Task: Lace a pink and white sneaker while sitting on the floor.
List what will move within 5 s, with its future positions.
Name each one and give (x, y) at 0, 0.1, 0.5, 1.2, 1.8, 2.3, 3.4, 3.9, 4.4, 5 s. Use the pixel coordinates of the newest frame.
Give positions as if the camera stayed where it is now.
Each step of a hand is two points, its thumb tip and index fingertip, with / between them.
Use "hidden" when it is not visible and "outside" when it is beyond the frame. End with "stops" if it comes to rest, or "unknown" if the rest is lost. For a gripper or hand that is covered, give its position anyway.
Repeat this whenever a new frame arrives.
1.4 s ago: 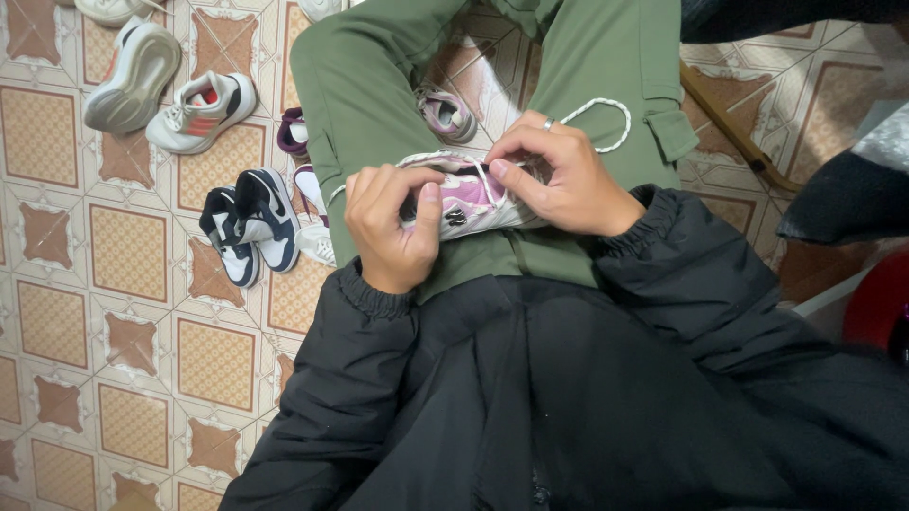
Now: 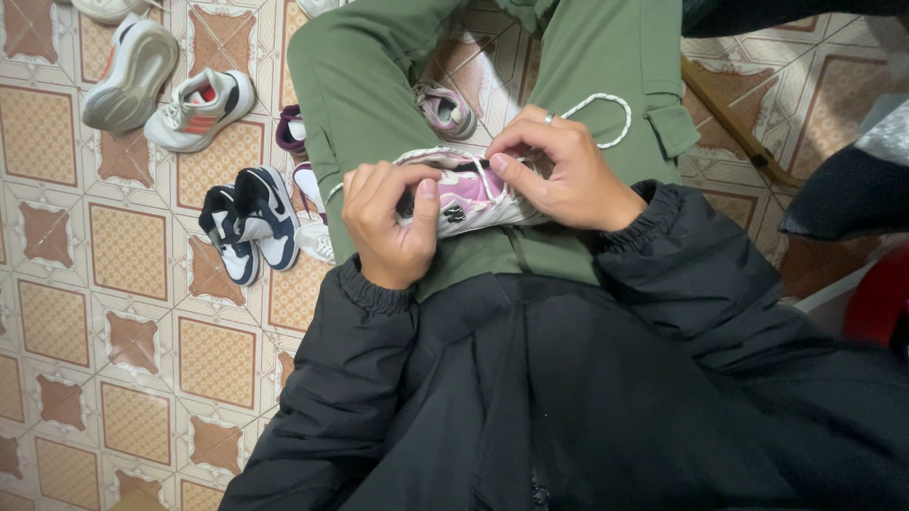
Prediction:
left hand: (433, 180)/(441, 178) (432, 180)/(441, 178) (432, 180)/(440, 177) (432, 180)/(438, 177) (436, 179)/(440, 170) (416, 168)/(422, 141) (395, 157)/(403, 166) (381, 144)/(397, 168) (396, 149)/(400, 172) (394, 153)/(400, 170)

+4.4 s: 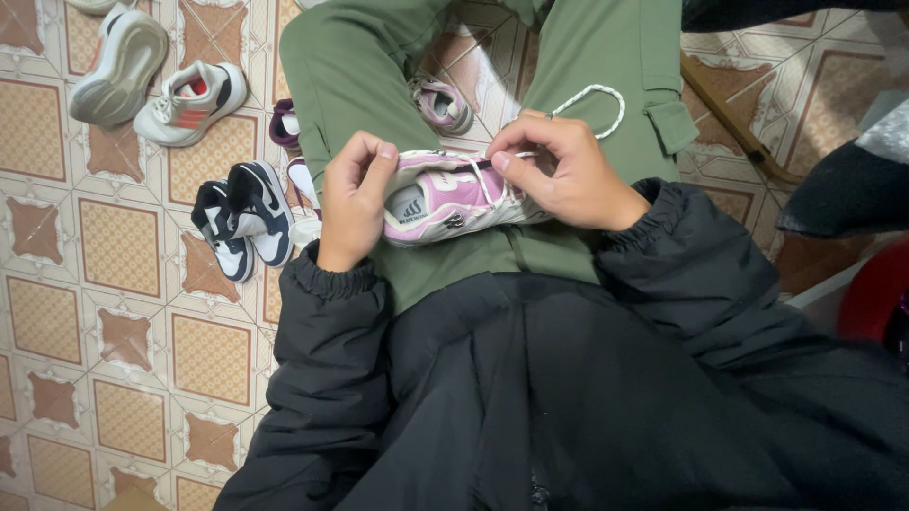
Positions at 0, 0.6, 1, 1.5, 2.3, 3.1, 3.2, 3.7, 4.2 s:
left hand: (393, 146)/(397, 170) (390, 151)/(397, 168) (390, 153)/(397, 167) (392, 153)/(404, 156) (396, 156)/(419, 159) (396, 156)/(419, 152) (394, 156)/(416, 143) (397, 154)/(423, 156) (398, 155)/(421, 150)

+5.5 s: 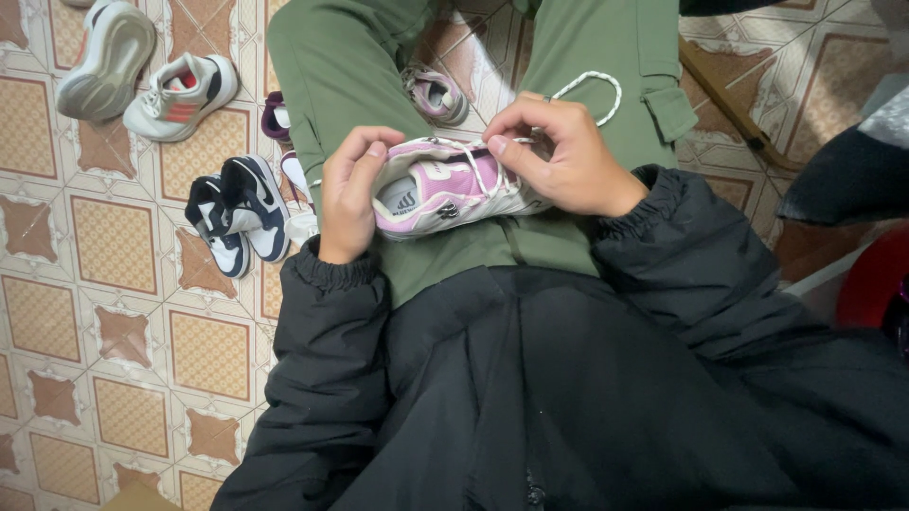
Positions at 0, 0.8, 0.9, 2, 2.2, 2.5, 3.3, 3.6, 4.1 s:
white speckled shoelace: (484, 145) (485, 143) (485, 143) (484, 144) (484, 144) (484, 145) (484, 144) (486, 143) (501, 124)
left hand: (378, 152)/(402, 143) (379, 151)/(401, 143) (379, 152)/(401, 143) (378, 152)/(402, 144) (378, 153)/(401, 144) (379, 153)/(402, 144) (371, 153)/(398, 144) (376, 153)/(401, 144) (419, 171)/(416, 139)
right hand: (497, 146)/(491, 145) (498, 146)/(491, 142) (498, 145)/(490, 143) (498, 145)/(491, 143) (497, 145)/(490, 143) (497, 146)/(490, 144) (496, 145)/(488, 141) (496, 145)/(490, 141) (512, 122)/(506, 119)

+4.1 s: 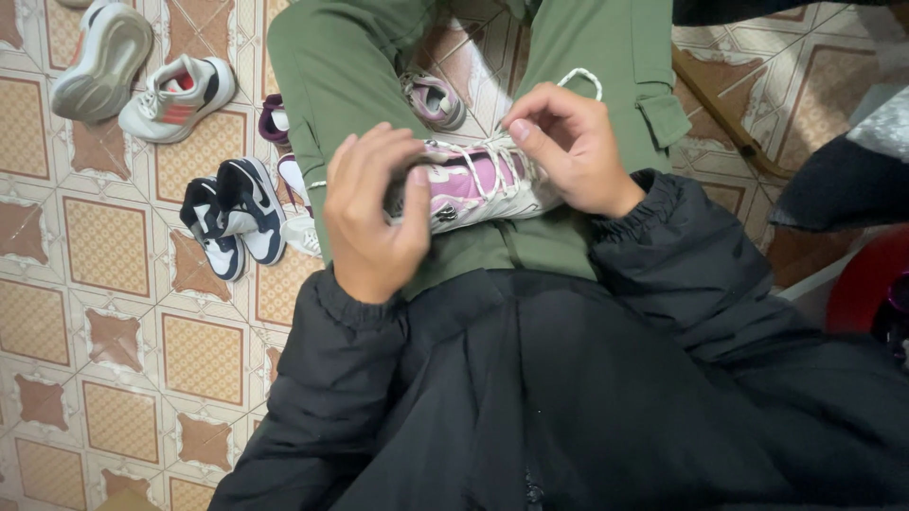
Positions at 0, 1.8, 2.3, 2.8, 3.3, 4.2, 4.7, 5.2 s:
white speckled shoelace: (503, 133) hidden hidden (640, 129) (492, 158) (490, 152) (489, 151) (488, 137)
left hand: (423, 179)/(420, 147) (455, 192)/(469, 162) (464, 209)/(452, 175) (458, 200)/(444, 167) (455, 188)/(442, 159) stops

